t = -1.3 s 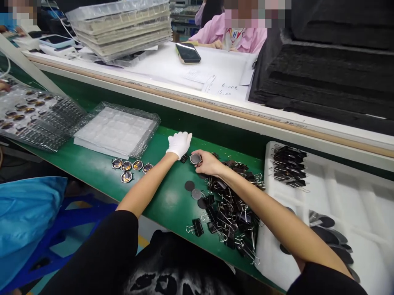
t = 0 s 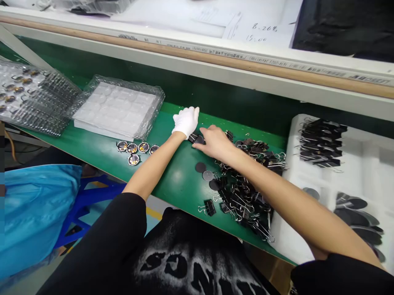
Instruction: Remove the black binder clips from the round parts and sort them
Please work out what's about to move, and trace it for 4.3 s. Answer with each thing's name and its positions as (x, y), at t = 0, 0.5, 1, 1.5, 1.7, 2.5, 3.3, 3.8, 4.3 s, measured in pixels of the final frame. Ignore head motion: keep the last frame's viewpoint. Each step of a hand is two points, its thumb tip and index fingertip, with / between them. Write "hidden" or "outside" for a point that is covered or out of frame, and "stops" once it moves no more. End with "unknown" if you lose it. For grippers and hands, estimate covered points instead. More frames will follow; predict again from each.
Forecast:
round part with dark grey cover disc: (199, 140) (199, 140) (196, 141) (189, 128) (195, 126) (244, 139) (334, 171) (332, 175) (332, 175)
black binder clip: (193, 138) (192, 141) (189, 140) (184, 127) (190, 125) (232, 137) (322, 168) (324, 173) (324, 173)
black binder clip: hidden (213, 136) (203, 130) (202, 131) (202, 130) (260, 143) (346, 174) (341, 176) (341, 176)
left hand: (196, 108)/(194, 113) (192, 132)/(185, 136) (188, 145)/(187, 137) (185, 131)/(186, 124) (190, 130)/(193, 123) (199, 129)/(203, 129) (181, 144)/(181, 136) (192, 164)/(198, 156) (156, 155)/(153, 152)
right hand: (198, 143)/(202, 136) (214, 129)/(216, 133) (198, 117)/(205, 116) (202, 109)/(202, 111) (206, 109)/(204, 111) (239, 145)/(239, 141) (329, 177)/(330, 164) (291, 210)/(290, 198) (294, 209)/(284, 188)

